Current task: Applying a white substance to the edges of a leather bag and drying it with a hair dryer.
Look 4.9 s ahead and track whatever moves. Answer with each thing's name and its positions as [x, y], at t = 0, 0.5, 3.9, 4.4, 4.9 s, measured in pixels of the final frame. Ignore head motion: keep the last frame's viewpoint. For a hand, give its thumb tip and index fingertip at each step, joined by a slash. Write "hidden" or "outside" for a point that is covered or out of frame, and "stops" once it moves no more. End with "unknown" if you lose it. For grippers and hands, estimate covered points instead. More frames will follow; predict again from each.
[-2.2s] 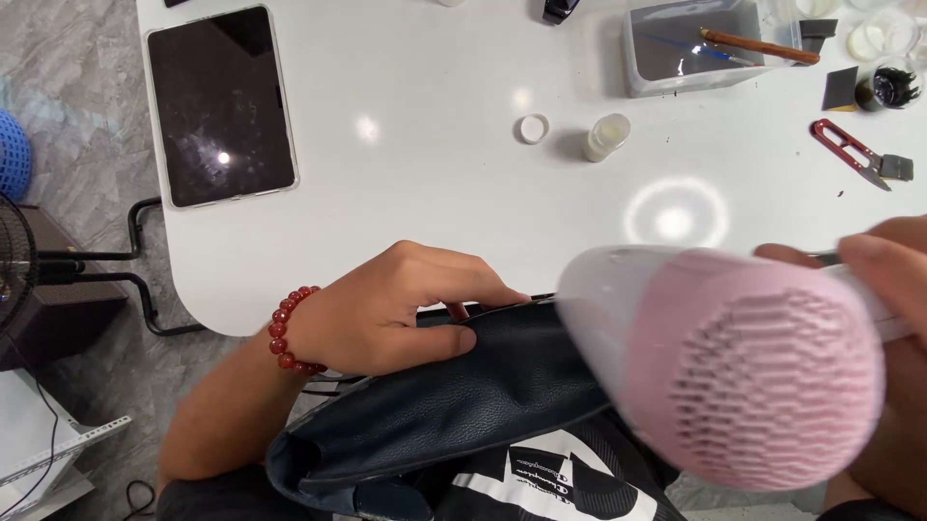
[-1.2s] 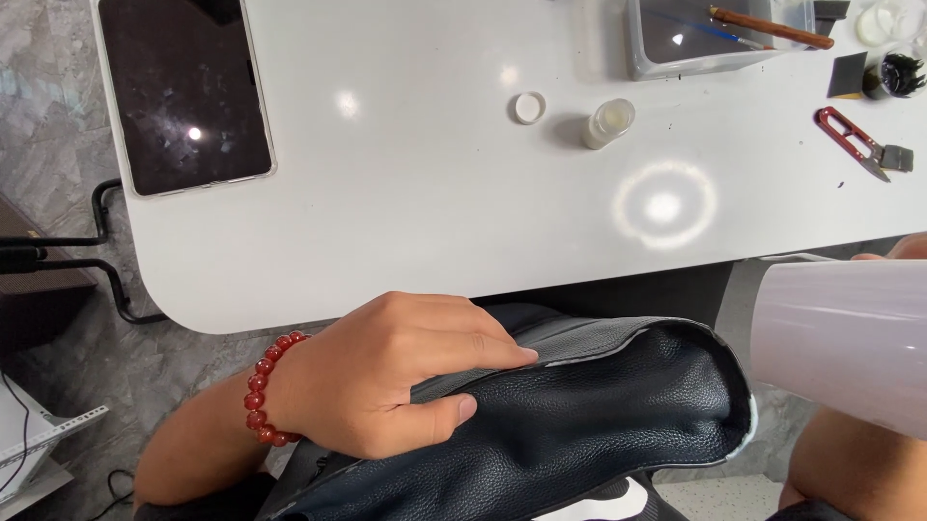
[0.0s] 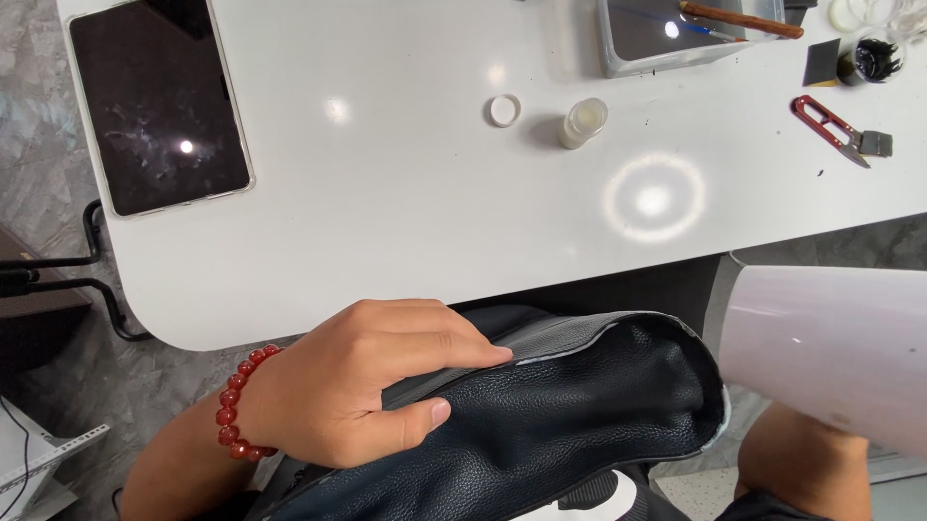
pink and white hair dryer: [849, 384] [830, 407] hidden hidden [837, 277]
dark navy leather bag: [514, 424] [496, 427] [491, 417] [482, 429] [486, 432]
left hand: [432, 416]/[500, 358] [433, 413]/[489, 359] [432, 399]/[443, 370] [434, 389]/[421, 376] [434, 392]/[375, 389]

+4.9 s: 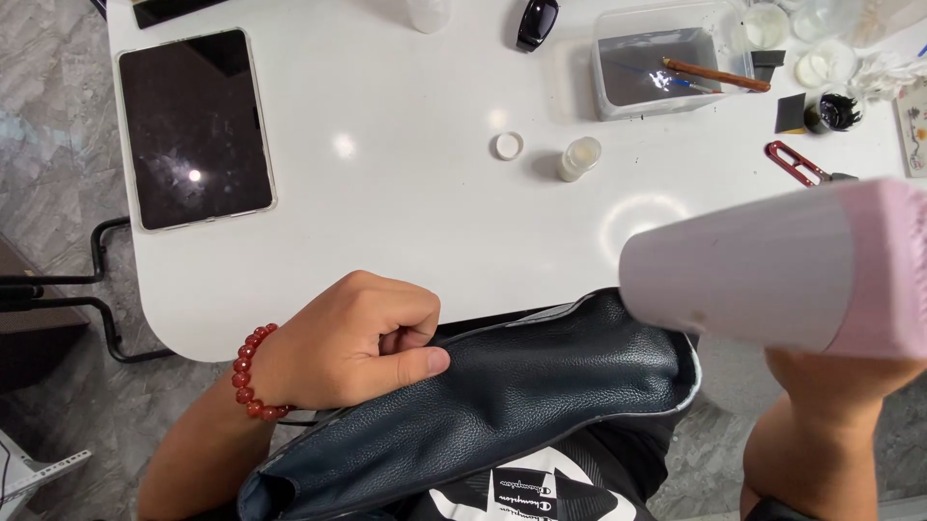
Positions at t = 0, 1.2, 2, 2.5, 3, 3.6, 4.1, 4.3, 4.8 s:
pink and white hair dryer: [789, 271] [724, 206] [727, 228] [730, 245] [707, 256] [753, 248] [863, 282] [882, 371] outside
dark navy leather bag: [485, 401] [476, 409] [489, 408] [484, 396] [477, 371] [479, 371] [505, 390] [536, 399] [608, 438]
left hand: [438, 364]/[385, 361] [434, 379]/[400, 373] [445, 377]/[465, 349] [457, 370]/[496, 314] [462, 343]/[521, 319] [482, 359]/[534, 329] [502, 370]/[543, 345] [542, 375]/[585, 355] [668, 398]/[693, 388]
right hand: [808, 268]/[866, 227] [704, 280]/[697, 272] unknown

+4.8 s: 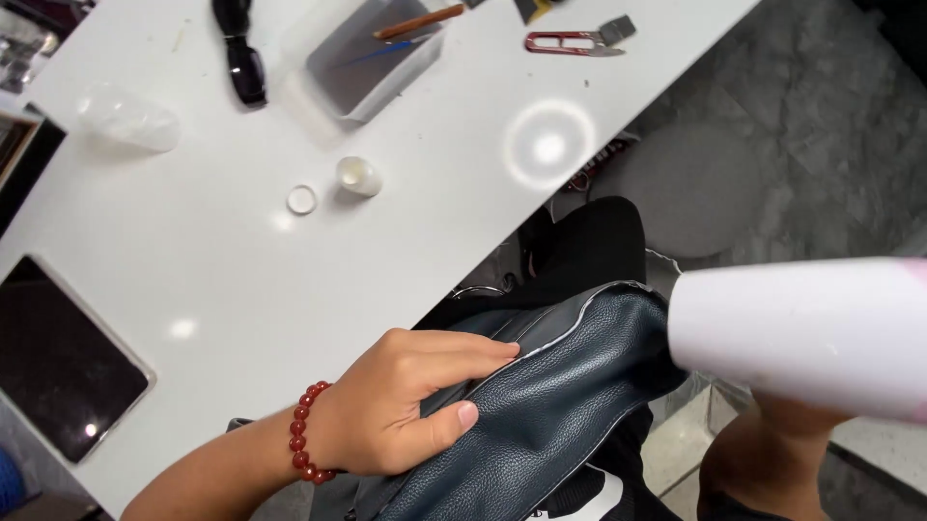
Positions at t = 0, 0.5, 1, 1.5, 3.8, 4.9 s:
pink and white hair dryer: [826, 333] [800, 323] [833, 304] [793, 299] [770, 285] [818, 469]
dark navy leather bag: [514, 420] [538, 405] [523, 414] stops
left hand: [464, 419]/[504, 363] [508, 417]/[525, 345] [488, 381]/[492, 365] [491, 354]/[486, 349] [444, 448]/[484, 406] [450, 451]/[486, 440]
right hand: [767, 294]/[796, 283] [770, 323]/[825, 289] [771, 328]/[834, 285] [766, 312]/[782, 272] [813, 236]/[871, 192] [845, 389]/[902, 373]

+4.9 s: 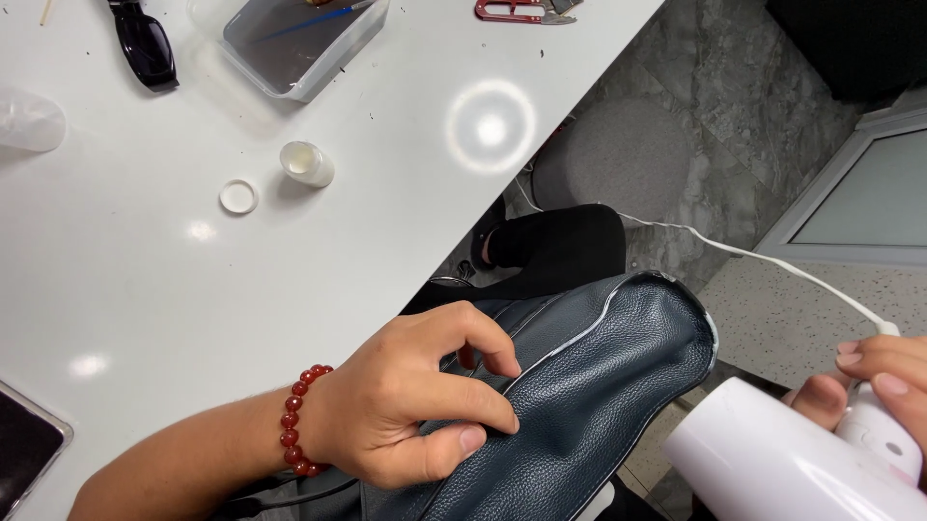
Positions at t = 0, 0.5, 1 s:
pink and white hair dryer: [797, 470] [796, 453] [795, 434]
left hand: [468, 439]/[505, 429] [480, 454]/[509, 428] [502, 426]/[482, 421]

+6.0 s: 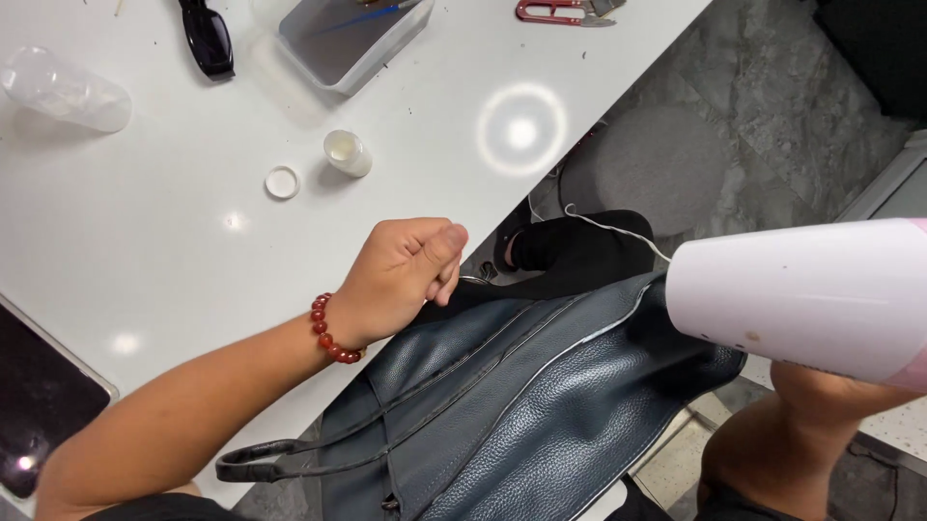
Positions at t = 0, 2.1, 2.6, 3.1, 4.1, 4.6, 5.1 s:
pink and white hair dryer: [818, 297] hidden hidden [757, 311] [799, 337] [786, 426] [774, 391]
dark navy leather bag: [529, 405] [576, 400] [574, 400] [573, 400] [575, 396] [561, 387] [561, 387]
left hand: [453, 242]/[436, 290] [542, 388]/[529, 380] [545, 387]/[509, 392] [542, 415]/[506, 386] [552, 401]/[520, 374] [555, 408]/[533, 366] [559, 413]/[536, 362]

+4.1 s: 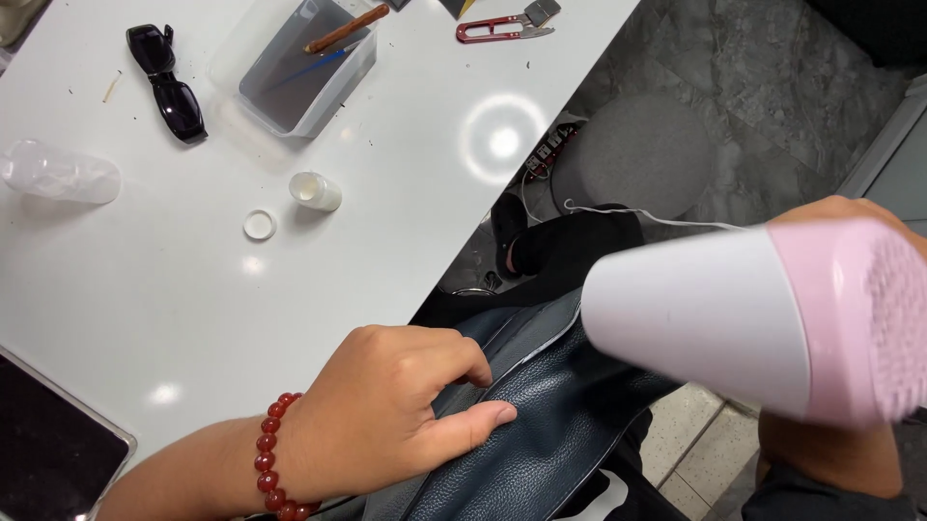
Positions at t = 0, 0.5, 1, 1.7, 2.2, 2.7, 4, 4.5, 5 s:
pink and white hair dryer: [768, 318] [742, 415] [737, 378] [757, 380] [754, 318] [761, 304] [765, 291] [807, 348] [832, 383]
dark navy leather bag: [521, 410] [498, 405] [498, 405] [498, 405] [498, 405] [498, 405] [503, 410] [520, 423] [520, 413]
left hand: [504, 416]/[478, 391] [506, 423]/[489, 383] [508, 428]/[489, 379] [501, 411]/[485, 373] [502, 416]/[487, 375] [492, 340]/[459, 364] [496, 376]/[460, 380] [502, 424]/[475, 420] [514, 437]/[490, 401]
right hand: [702, 322]/[742, 252] [671, 325]/[718, 284] [675, 294]/[716, 263] [719, 254]/[750, 250] [693, 247]/[724, 240] [786, 277]/[797, 238] [754, 269]/[756, 241] unknown

